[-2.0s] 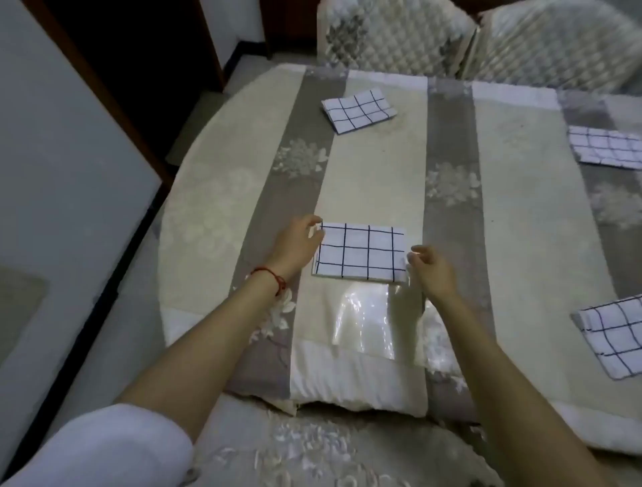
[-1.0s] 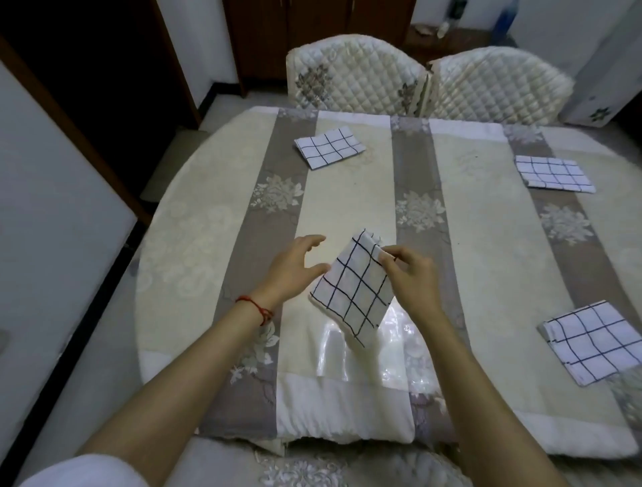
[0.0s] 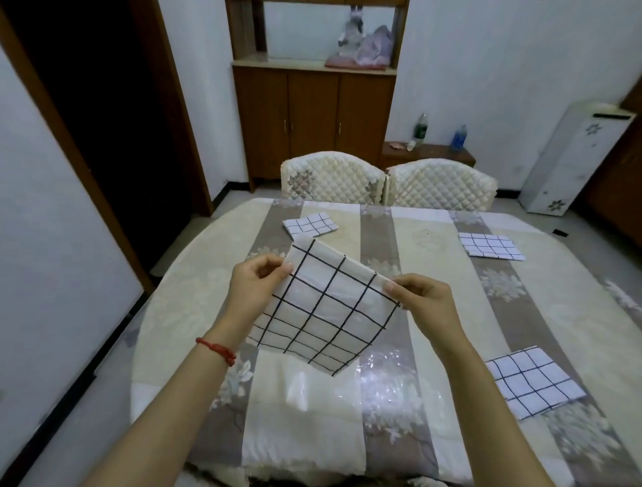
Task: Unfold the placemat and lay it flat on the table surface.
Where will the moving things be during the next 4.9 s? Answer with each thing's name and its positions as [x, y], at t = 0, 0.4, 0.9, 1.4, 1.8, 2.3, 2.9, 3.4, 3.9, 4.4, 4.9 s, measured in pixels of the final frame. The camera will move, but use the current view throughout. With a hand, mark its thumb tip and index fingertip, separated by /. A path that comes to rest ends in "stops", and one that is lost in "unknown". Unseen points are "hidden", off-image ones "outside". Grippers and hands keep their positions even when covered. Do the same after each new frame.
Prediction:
white grid-patterned placemat: [323, 305] [364, 332] [338, 359] [312, 341] [314, 328] [359, 332] [314, 330] [324, 381] [316, 379] [322, 370] [324, 349]
left hand: [292, 263]/[293, 267] [323, 278]/[325, 264] [330, 286]/[331, 292] [311, 282]/[316, 289] [296, 267]/[300, 272] [343, 281]/[339, 284] [269, 234]/[274, 245] [349, 268]/[347, 291] [331, 272]/[338, 284] [326, 277]/[336, 285] [289, 265]/[297, 275]
right hand: [383, 283]/[382, 284] [364, 279]/[358, 276] [351, 288]/[358, 287] [352, 277]/[349, 263] [348, 271]/[350, 260] [339, 271]/[337, 261] [396, 292]/[399, 307] [342, 283]/[358, 295] [334, 283]/[339, 294] [328, 283]/[326, 284] [358, 264]/[355, 273]

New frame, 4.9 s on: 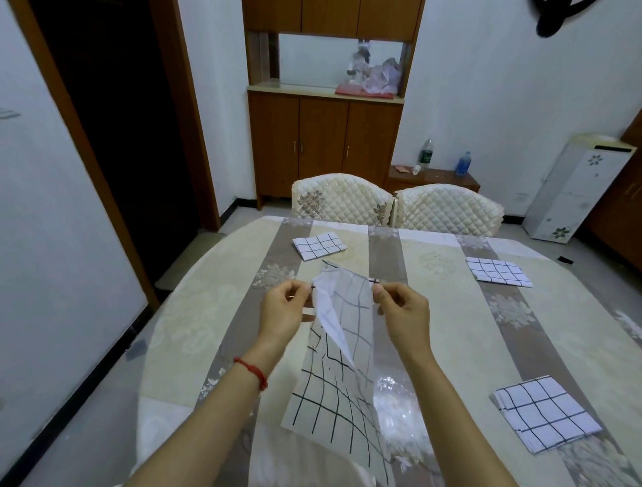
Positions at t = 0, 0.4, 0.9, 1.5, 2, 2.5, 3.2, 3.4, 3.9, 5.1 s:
white grid-patterned placemat: [340, 369] [328, 300] [313, 246] [311, 328] [308, 343] [309, 346] [307, 361] [308, 360] [307, 364] [301, 363]
left hand: [307, 283]/[315, 293] [241, 220]/[250, 224] [200, 203]/[207, 206] [198, 354]/[200, 360] [212, 352]/[209, 351] [229, 346]/[213, 350] [212, 356]/[202, 367] [234, 348]/[222, 337] [274, 341]/[262, 326] [289, 350]/[282, 334]
right hand: [375, 285]/[371, 294] [402, 217]/[399, 222] [428, 229]/[425, 229] [413, 383]/[407, 383] [398, 364]/[394, 369] [386, 365]/[396, 370] [395, 386]/[406, 395] [381, 372]/[393, 368] [358, 358]/[371, 345] [377, 365]/[387, 352]

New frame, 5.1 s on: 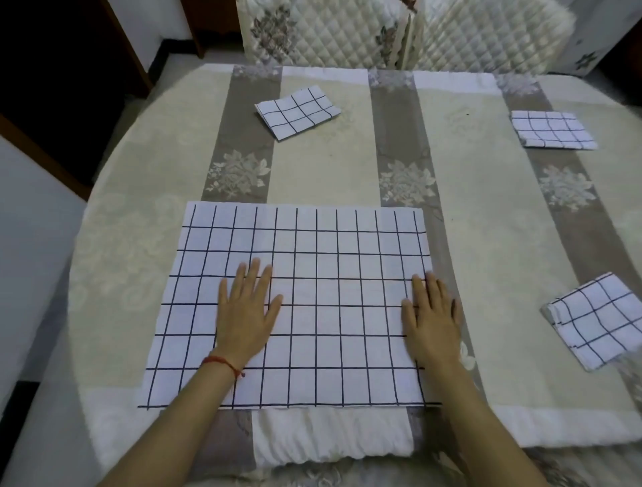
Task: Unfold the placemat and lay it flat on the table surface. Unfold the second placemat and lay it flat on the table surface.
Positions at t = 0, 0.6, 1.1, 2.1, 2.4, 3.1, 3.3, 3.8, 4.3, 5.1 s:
white grid-patterned placemat: [600, 319] [600, 319] [591, 321] outside outside outside outside outside outside outside
left hand: [280, 293]/[267, 265] [480, 317]/[473, 288] [567, 313]/[550, 296] outside outside outside outside outside outside outside
right hand: [408, 300]/[415, 274] [603, 317]/[605, 302] outside outside outside outside outside outside outside outside

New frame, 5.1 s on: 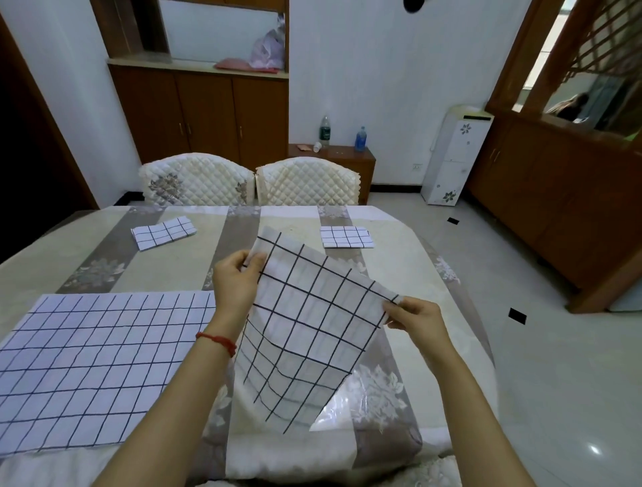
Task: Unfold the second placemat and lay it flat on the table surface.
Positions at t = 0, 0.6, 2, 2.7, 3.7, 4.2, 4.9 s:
white grid-patterned placemat: [306, 326] [321, 332] [323, 282] [340, 247] [335, 327] [339, 335] [338, 338]
left hand: [264, 251]/[257, 272] [297, 280]/[279, 264] [244, 230]/[243, 236] [222, 243]/[223, 239] [240, 363]/[242, 367] [234, 381]/[236, 378] [241, 350]/[237, 357]
right hand: [383, 302]/[382, 313] [357, 289]/[363, 300] [401, 235]/[402, 238] [456, 258]/[458, 258] [436, 356]/[442, 353] [439, 360]/[441, 361] [426, 343]/[427, 349]

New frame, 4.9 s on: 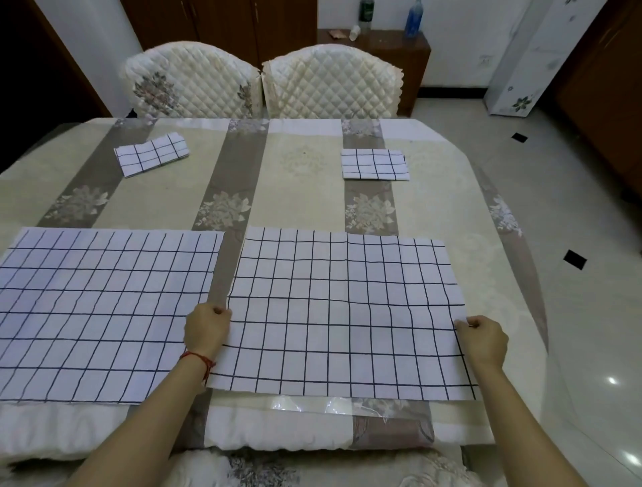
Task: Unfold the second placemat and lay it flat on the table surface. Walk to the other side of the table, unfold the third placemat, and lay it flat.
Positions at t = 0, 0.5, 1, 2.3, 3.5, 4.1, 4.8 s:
white grid-patterned placemat: [343, 309] [339, 316] [341, 316] [332, 319] stops
left hand: [229, 310]/[226, 316] [221, 318]/[220, 325] [275, 314]/[269, 299] [322, 285]/[314, 264] [584, 466]/[576, 441] outside outside
right hand: [459, 320]/[459, 327] [458, 325]/[463, 329] [417, 307]/[423, 298] [398, 283]/[408, 268] outside outside outside

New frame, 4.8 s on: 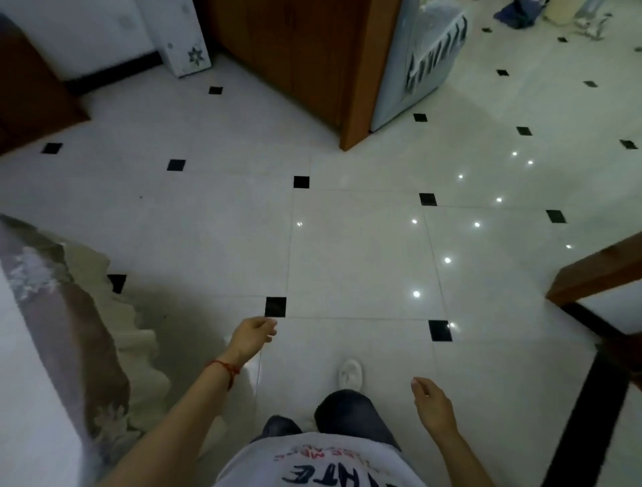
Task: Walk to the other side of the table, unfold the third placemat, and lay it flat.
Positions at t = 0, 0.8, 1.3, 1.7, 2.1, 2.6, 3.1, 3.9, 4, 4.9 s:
left hand: [274, 322]/[278, 326] [192, 263]/[201, 265] [125, 150]/[130, 152] [97, 147]/[104, 148] [46, 165]/[58, 170] outside outside outside outside outside
right hand: [413, 381]/[413, 381] [279, 178]/[281, 187] [227, 127]/[232, 136] [152, 88]/[162, 99] [71, 93]/[77, 96] outside outside outside outside outside

